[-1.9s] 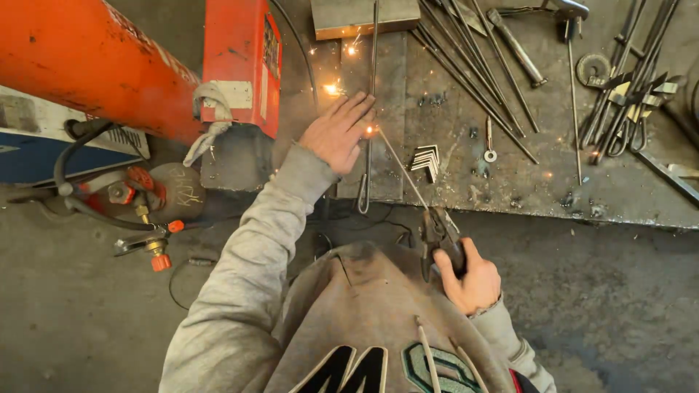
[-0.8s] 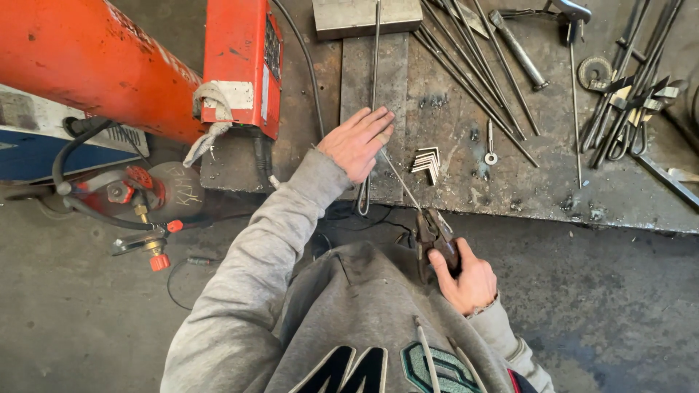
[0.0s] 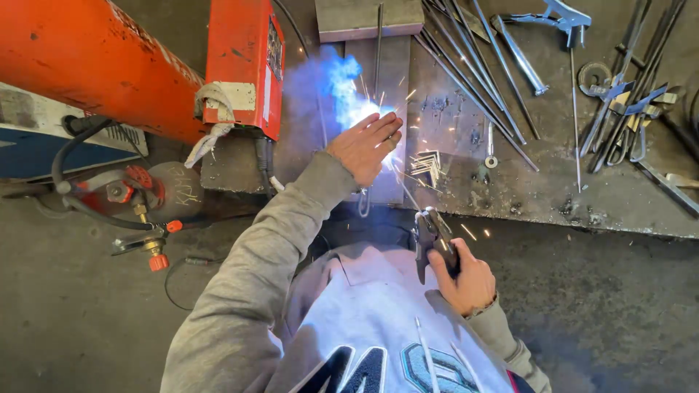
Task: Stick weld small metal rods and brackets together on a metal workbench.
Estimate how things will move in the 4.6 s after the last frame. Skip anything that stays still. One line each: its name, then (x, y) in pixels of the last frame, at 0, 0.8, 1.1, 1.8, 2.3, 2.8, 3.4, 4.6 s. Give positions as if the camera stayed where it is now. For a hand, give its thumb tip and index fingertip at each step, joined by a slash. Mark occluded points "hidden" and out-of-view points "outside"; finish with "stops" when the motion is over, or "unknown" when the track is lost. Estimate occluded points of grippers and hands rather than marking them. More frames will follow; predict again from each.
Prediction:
electrode holder with welding electrode: (436, 239) (445, 241) (443, 241) (440, 239) (437, 239) (435, 240) (442, 243) (505, 245)
looped metal rod with small bracket: (377, 103) (377, 103) (377, 103) (377, 103) (377, 103) (377, 103) (377, 103) (361, 133)
left hand: (375, 160)/(397, 132) (376, 152)/(395, 122) (362, 150)/(381, 118) (368, 157)/(387, 124) (379, 166)/(401, 136) (380, 166)/(401, 137) (377, 163)/(405, 138) (353, 214)/(352, 227)
right hand: (432, 256)/(445, 250) (442, 254)/(455, 248) (439, 254)/(456, 250) (435, 254)/(453, 249) (434, 255)/(446, 251) (433, 254)/(445, 252) (440, 258)/(451, 249) (504, 260)/(515, 251)

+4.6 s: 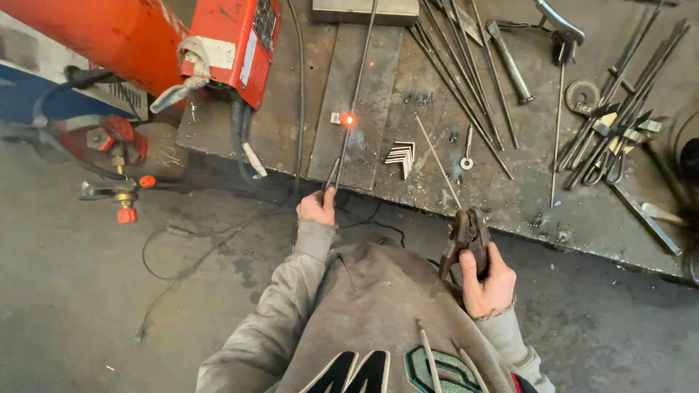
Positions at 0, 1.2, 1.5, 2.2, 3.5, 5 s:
electrode holder with welding electrode: (470, 239) (467, 245) (454, 245) (451, 248) (348, 252) (335, 228)
looped metal rod with small bracket: (353, 107) (345, 110) (360, 109) (370, 113) (343, 80) (343, 80)
left hand: (333, 186)/(331, 201) (333, 221)/(331, 218) (358, 214)/(344, 222) (375, 212)/(373, 223) (258, 102)/(273, 57) (312, 126)/(345, 89)
right hand: (464, 252)/(480, 248) (464, 259)/(471, 252) (448, 259)/(454, 250) (443, 262)/(447, 257) (333, 258)/(354, 267) (318, 232)/(346, 238)

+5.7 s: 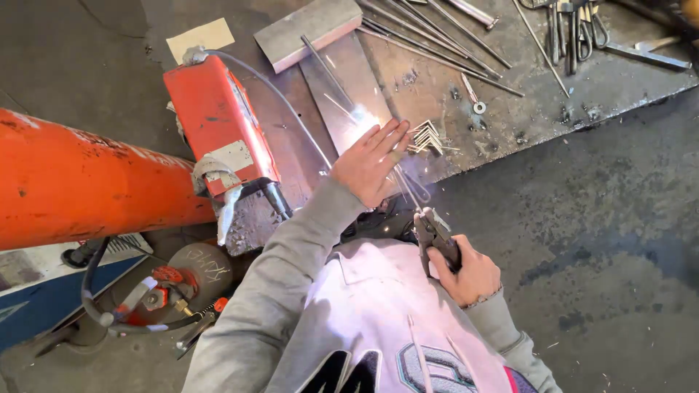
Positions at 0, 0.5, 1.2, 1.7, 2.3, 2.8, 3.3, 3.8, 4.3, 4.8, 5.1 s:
left hand: (387, 180)/(405, 136) (389, 180)/(410, 136) (376, 169)/(392, 122) (360, 164)/(377, 116) (373, 171)/(393, 126) (389, 180)/(412, 139) (390, 176)/(413, 139) (390, 178)/(414, 138) (393, 180)/(415, 138) (360, 155)/(371, 110) (357, 159)/(370, 113)

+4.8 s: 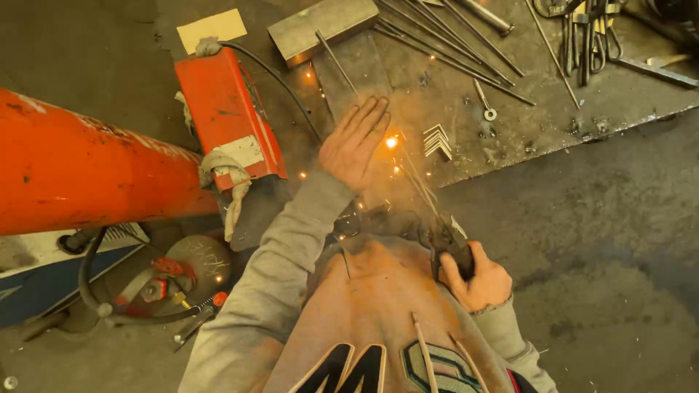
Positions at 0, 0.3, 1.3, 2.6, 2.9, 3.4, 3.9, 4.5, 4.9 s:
electrode holder with welding electrode: (451, 246) (448, 244) (441, 241) (442, 238) (471, 246) (525, 259) (606, 240) (565, 199) (550, 176)
looped metal rod with small bracket: (372, 118) (372, 118) (372, 118) (372, 118) (372, 118) (372, 118) (368, 125) (383, 144) (365, 134)
left hand: (371, 155)/(385, 111) (367, 159)/(384, 113) (396, 181)/(418, 140) (402, 180)/(430, 146) (369, 194)/(378, 169) (426, 222)/(418, 227) (399, 188)/(407, 196) (405, 210)/(410, 217) (380, 201)/(389, 216)
right hand: (443, 258)/(464, 245) (442, 257)/(464, 245) (437, 256)/(456, 245) (437, 254)/(455, 244) (464, 257)/(478, 247) (527, 275)/(522, 255) (610, 246)/(596, 247) (574, 206)/(555, 207) (560, 181)/(547, 187)

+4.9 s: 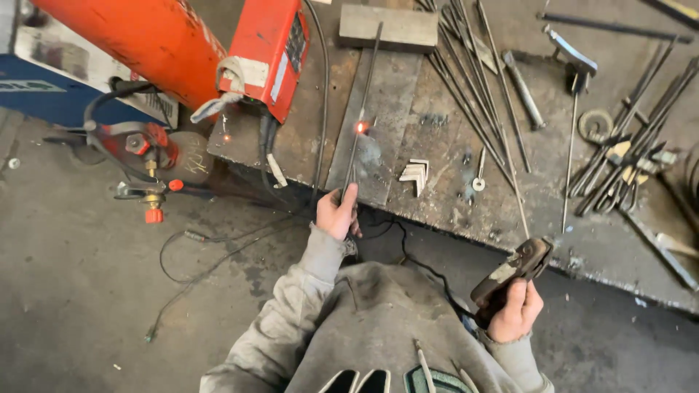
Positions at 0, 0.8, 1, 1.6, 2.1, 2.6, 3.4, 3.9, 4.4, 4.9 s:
electrode holder with welding electrode: (514, 273) (527, 263) (534, 263) (537, 269) (539, 272) (541, 274) (547, 277) (577, 320) (596, 354) (603, 343)
looped metal rod with small bracket: (363, 114) (388, 103) (411, 97) (444, 86) (452, 80) (422, 68) (466, 81) (529, 144) (560, 169) (565, 172)
left hand: (351, 188)/(352, 207) (358, 215)/(359, 223) (365, 222)/(359, 214) (376, 214)/(378, 217) (408, 216)/(420, 207) (388, 183)/(366, 167) (402, 184)/(380, 174) (454, 228)/(444, 225) (508, 228)/(496, 227) (533, 245)/(508, 235)
right hand: (519, 283)/(505, 282) (538, 271)/(511, 272) (547, 272)/(514, 276) (552, 276)/(517, 278) (554, 278)/(519, 277) (557, 280)/(523, 278) (565, 283)/(530, 280) (592, 332)/(551, 322) (613, 368)/(570, 345) (619, 356)/(574, 339)

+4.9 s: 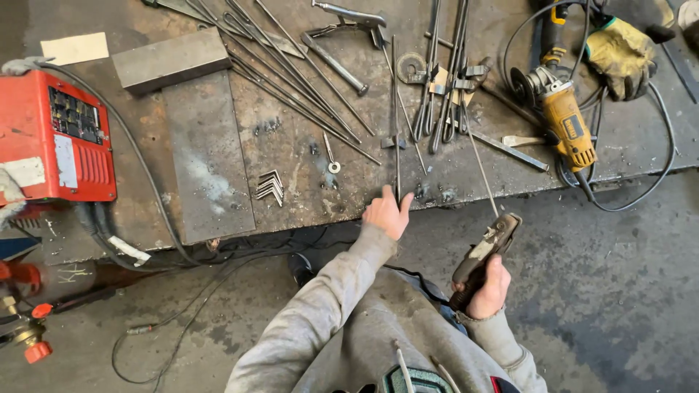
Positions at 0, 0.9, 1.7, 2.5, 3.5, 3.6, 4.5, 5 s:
electrode holder with welding electrode: (487, 252) (289, 235) (256, 233) (252, 235) (254, 230) (251, 230) (248, 225) (248, 226)
looped metal rod with small bracket: (395, 123) (402, 130) (408, 138) (442, 130) (419, 145) (451, 145) (408, 155) (437, 146)
left hand: (410, 196)/(390, 196) (327, 269)/(309, 263) (296, 270)/(282, 262) (293, 270)/(276, 262) (294, 269)/(278, 259) (291, 268)/(276, 259) stops
right hand: (500, 257)/(468, 260) (399, 200)/(408, 200) (413, 212)/(421, 223) (427, 218)/(431, 227) (423, 228)/(429, 239) (431, 228)/(433, 239) (417, 233)/(426, 244) (433, 252)/(423, 274)

